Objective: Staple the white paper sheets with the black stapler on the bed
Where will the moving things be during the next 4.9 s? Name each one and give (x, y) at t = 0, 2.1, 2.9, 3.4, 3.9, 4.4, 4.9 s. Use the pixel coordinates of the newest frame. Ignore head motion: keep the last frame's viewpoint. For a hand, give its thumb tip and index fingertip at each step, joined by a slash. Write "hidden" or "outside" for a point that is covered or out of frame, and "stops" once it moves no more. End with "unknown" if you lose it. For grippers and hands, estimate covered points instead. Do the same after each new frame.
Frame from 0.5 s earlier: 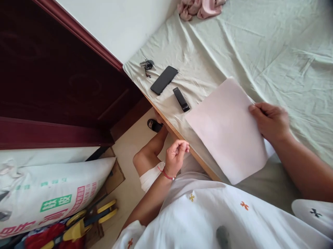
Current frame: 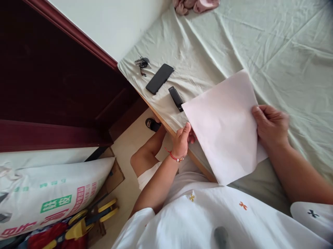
stack of white paper sheets: (225, 127) (225, 137) (222, 136) (221, 138) (221, 139) (221, 138) (219, 143)
left hand: (189, 123)/(195, 135) (187, 129)/(177, 124) (186, 130)/(184, 131) (185, 130)/(181, 127) (184, 130)/(179, 129) (189, 130)/(186, 128) (187, 130)/(186, 126)

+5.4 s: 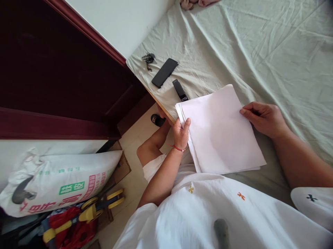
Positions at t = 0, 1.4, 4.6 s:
stack of white paper sheets: (219, 131) (198, 86) (210, 97)
left hand: (191, 118)/(190, 115) (165, 103)/(168, 94) (174, 110)/(177, 112)
right hand: (240, 112)/(241, 115) (243, 113)/(235, 101) (229, 112)/(230, 104)

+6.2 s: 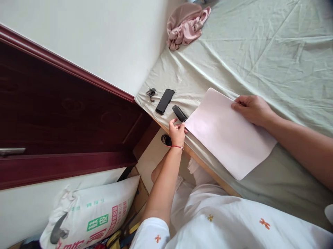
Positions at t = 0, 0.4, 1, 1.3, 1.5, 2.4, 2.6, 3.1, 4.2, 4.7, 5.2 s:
stack of white paper sheets: (230, 133) (230, 130) (230, 130) (232, 131) (230, 135) (222, 131) stops
left hand: (183, 123)/(177, 119) (179, 129)/(181, 116) (180, 131)/(183, 116) (181, 132)/(185, 117) (181, 132)/(182, 116) (189, 130)/(187, 138) (187, 130)/(187, 137) (187, 132)/(178, 132) (185, 132)/(180, 128) (183, 133)/(181, 132) (183, 133)/(182, 134)
right hand: (232, 107)/(233, 110) (233, 105)/(234, 109) (233, 106)/(234, 110) (233, 106)/(234, 110) (230, 107)/(232, 112) (225, 114)/(230, 111) (226, 112)/(228, 111) (227, 111)/(227, 109) (227, 108)/(225, 107) stops

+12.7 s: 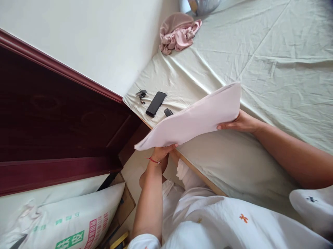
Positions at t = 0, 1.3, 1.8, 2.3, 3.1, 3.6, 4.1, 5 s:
stack of white paper sheets: (193, 120) (201, 125) (213, 143) (192, 117) (213, 142) (216, 143) (215, 141) (215, 139)
left hand: (176, 144)/(170, 138) (175, 143)/(173, 142) (178, 143)/(179, 139) (170, 138)/(171, 135) (187, 136)/(177, 144) (186, 134)/(181, 135) (177, 125)/(173, 126) (177, 124)/(175, 128)
right hand: (219, 130)/(215, 119) (219, 127)/(215, 120) (223, 131)/(219, 124) (217, 121)/(214, 117) (220, 128)/(211, 118) (217, 117)/(217, 121) (219, 114)/(220, 119) (219, 114)/(220, 118)

